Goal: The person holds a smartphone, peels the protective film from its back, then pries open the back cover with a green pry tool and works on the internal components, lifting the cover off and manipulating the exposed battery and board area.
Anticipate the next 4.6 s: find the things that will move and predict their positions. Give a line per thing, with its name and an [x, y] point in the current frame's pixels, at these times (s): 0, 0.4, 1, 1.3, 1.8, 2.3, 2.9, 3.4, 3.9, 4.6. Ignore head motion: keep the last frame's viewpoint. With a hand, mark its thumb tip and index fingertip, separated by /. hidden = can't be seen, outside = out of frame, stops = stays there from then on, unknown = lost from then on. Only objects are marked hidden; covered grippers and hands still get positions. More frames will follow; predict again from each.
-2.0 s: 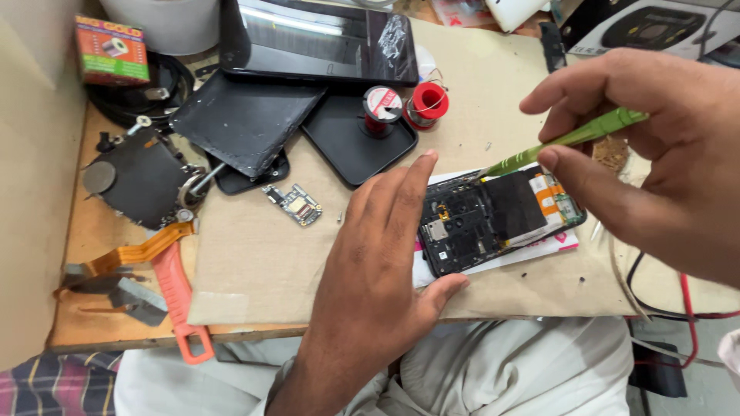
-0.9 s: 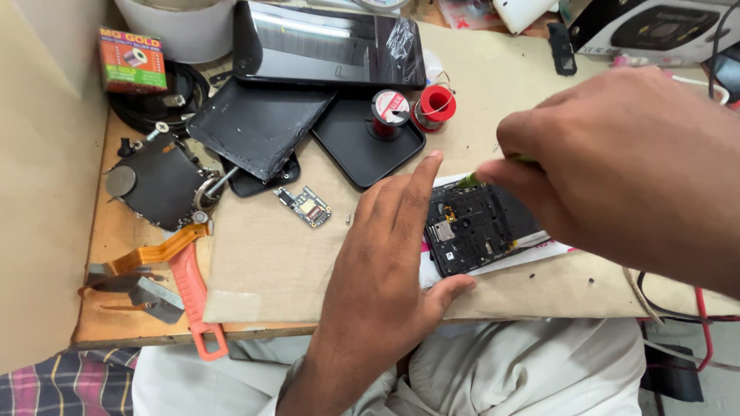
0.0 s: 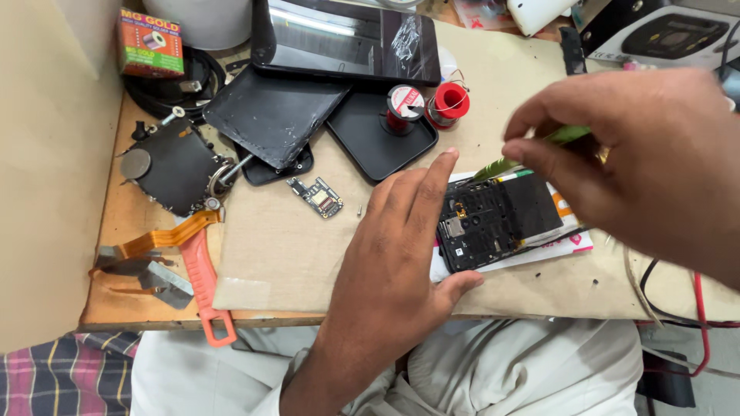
green precision screwdriver: [530, 151] [519, 156] [547, 151] [541, 153] [542, 150] [577, 116] [541, 151] [511, 169] [491, 165] [505, 161]
left hand: [481, 285]/[451, 147] [483, 288]/[451, 150] [487, 295]/[448, 150] [479, 264]/[419, 150] [429, 221]/[418, 183] [430, 218]/[424, 198] [417, 225]/[409, 190] [470, 292]/[417, 140] [463, 292]/[409, 138] [475, 293]/[415, 150]
right hand: [521, 157]/[516, 130] [521, 161]/[506, 121] [537, 161]/[524, 135] [514, 171]/[513, 130] [523, 162]/[529, 122] [581, 122]/[594, 110] [515, 162]/[516, 121] [493, 179]/[511, 162] [488, 185]/[484, 152] [489, 166]/[472, 137]

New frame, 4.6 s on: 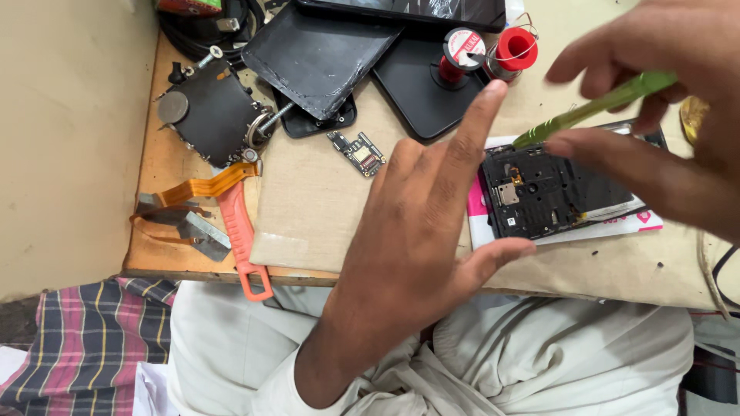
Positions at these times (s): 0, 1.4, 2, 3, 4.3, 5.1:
green precision screwdriver: [587, 111] [604, 110] [601, 168] [569, 184] [657, 182] [635, 154]
left hand: [535, 260]/[487, 89] [517, 221]/[487, 98] [499, 203]/[476, 125] [499, 199]/[477, 131] [528, 259]/[511, 110] [522, 263]/[495, 90]
right hand: [565, 118]/[549, 82] [586, 116]/[577, 80] [609, 178]/[605, 158] [579, 195]/[583, 170] [663, 188]/[700, 144] [625, 161]/[651, 119]

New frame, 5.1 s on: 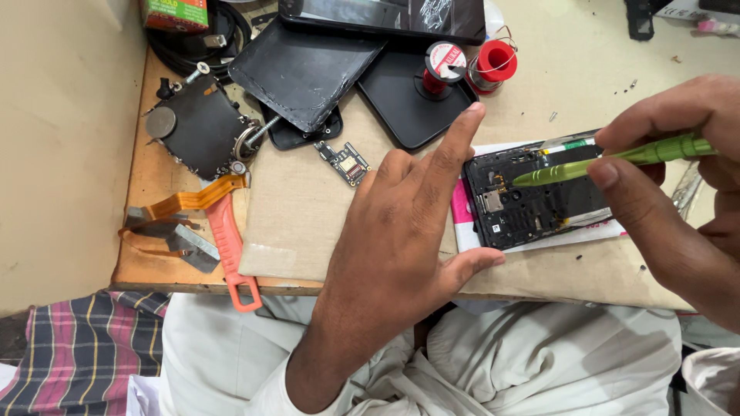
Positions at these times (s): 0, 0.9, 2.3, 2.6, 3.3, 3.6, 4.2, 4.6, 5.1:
green precision screwdriver: [607, 163] [562, 153] [558, 169] [506, 173] [541, 161] [530, 177] [528, 181] [549, 201] [556, 184]
left hand: [504, 271]/[470, 105] [479, 264]/[446, 131] [473, 272]/[455, 164] [451, 170]/[464, 125] [450, 213]/[461, 137] [479, 271]/[459, 152] [480, 270]/[461, 151] [485, 301]/[463, 176] [495, 282]/[473, 151]
right hand: [599, 170]/[621, 130] [524, 166]/[595, 185] [543, 200]/[546, 182] [511, 155]/[575, 151] [503, 177]/[505, 150] [526, 196]/[503, 152] [519, 198]/[505, 167] [536, 217]/[531, 181] [558, 203]/[536, 164]

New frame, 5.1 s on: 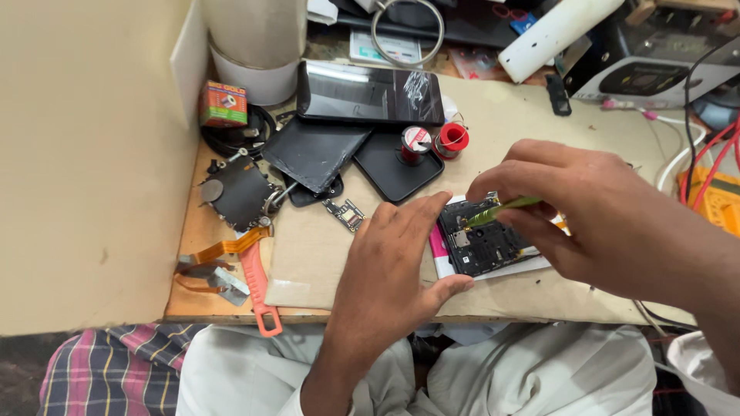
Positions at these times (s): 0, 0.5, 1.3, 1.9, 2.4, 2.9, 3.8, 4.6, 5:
green precision screwdriver: [502, 210] [535, 197] [544, 225] [534, 222] [514, 224] [507, 229] [503, 243] [480, 251] [471, 254]
left hand: [470, 288]/[443, 192] [474, 281]/[445, 189] [422, 235]/[423, 194] [427, 260]/[424, 186] [436, 270]/[428, 187] [423, 267]/[405, 185] [470, 299]/[454, 202] [474, 276]/[467, 236] [460, 263]/[461, 240]
right hand: [505, 223]/[487, 198] [534, 208]/[523, 182] [540, 228]/[528, 186] [530, 227]/[516, 178] [498, 230]/[495, 199] [495, 236]/[497, 213] [510, 249]/[545, 240] [491, 291]/[455, 244] outside

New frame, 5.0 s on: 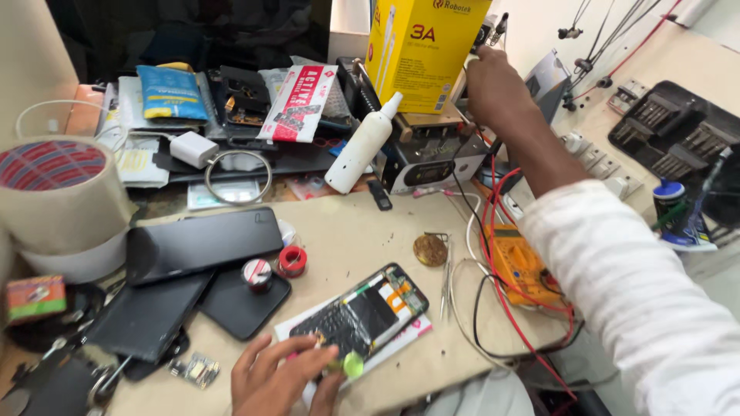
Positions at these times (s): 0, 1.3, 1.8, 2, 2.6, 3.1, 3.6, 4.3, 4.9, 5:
green precision screwdriver: [343, 365] hidden hidden hidden [380, 357] [349, 397] [359, 376] [384, 362] [402, 369] [399, 367]
right hand: [479, 97]/[477, 79] [442, 55]/[446, 43] [443, 41]/[445, 32] [436, 44]/[443, 31] [443, 185]/[434, 169] [358, 396]/[340, 366] [346, 398]/[332, 339] [393, 375]/[375, 340] [412, 375]/[411, 359] [411, 375]/[411, 359]

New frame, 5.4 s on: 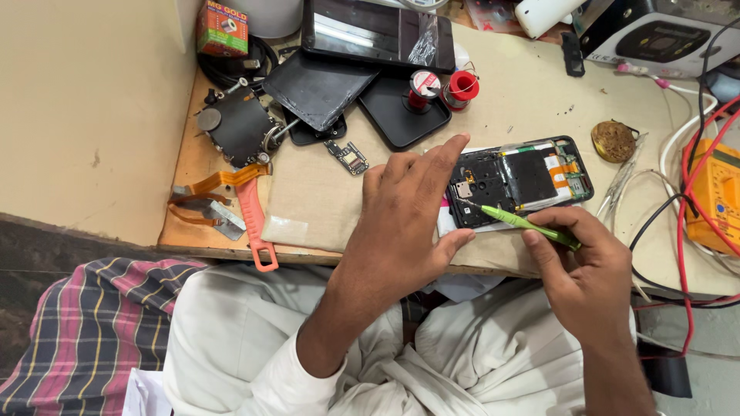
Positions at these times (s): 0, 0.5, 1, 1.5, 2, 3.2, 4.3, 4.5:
green precision screwdriver: [523, 224] [514, 221] [525, 212] [575, 212] [581, 202] [545, 186] [561, 214] [568, 222]
left hand: [471, 243]/[458, 135] [462, 208]/[462, 145] [438, 184]/[438, 129] [421, 181]/[423, 115] [474, 236]/[487, 143] [470, 233]/[475, 143] [471, 206]/[468, 192] [432, 187]/[426, 171]
right hand: [531, 234]/[536, 221] [522, 233]/[526, 219] [532, 220]/[536, 211] [583, 226]/[587, 221] [588, 198]/[587, 196] [538, 190]/[536, 154] [578, 216]/[592, 206] [580, 224]/[593, 221]

